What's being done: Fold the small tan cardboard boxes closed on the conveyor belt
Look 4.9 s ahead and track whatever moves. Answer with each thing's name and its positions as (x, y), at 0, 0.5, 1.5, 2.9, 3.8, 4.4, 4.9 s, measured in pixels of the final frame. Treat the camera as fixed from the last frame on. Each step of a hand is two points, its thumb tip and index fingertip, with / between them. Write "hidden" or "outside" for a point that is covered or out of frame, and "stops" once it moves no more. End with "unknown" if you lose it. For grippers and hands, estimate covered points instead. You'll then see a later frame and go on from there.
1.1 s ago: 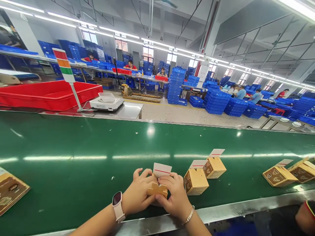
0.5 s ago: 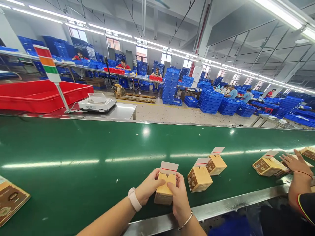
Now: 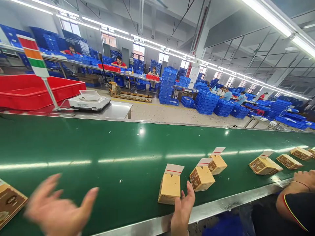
small tan cardboard box: (9, 203) (62, 195) (151, 183) (234, 167) stops
small tan cardboard box: hidden outside outside (71, 162) (157, 188) (172, 189) (183, 185)
right hand: (178, 197)/(186, 186) (138, 235)/(147, 207) (156, 179)/(161, 173) (149, 207)/(153, 194) (154, 199)/(155, 202) (180, 184)/(185, 177) (170, 226)/(176, 218)

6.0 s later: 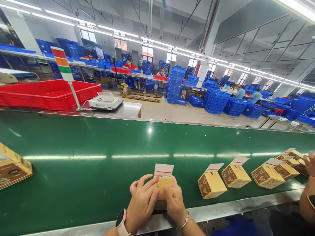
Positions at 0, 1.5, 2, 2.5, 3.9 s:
small tan cardboard box: (163, 187) (191, 186) stops
small tan cardboard box: (13, 168) (67, 155) (103, 149) (139, 182) (185, 179)
left hand: (154, 191)/(164, 181) (66, 154)/(23, 157) (112, 148)/(107, 139) (148, 190)/(134, 176) (174, 192)/(178, 178)
right hand: (163, 190)/(156, 186) (182, 221)/(193, 206) (171, 214)/(173, 205) (143, 206)/(149, 181) (181, 180)/(184, 174)

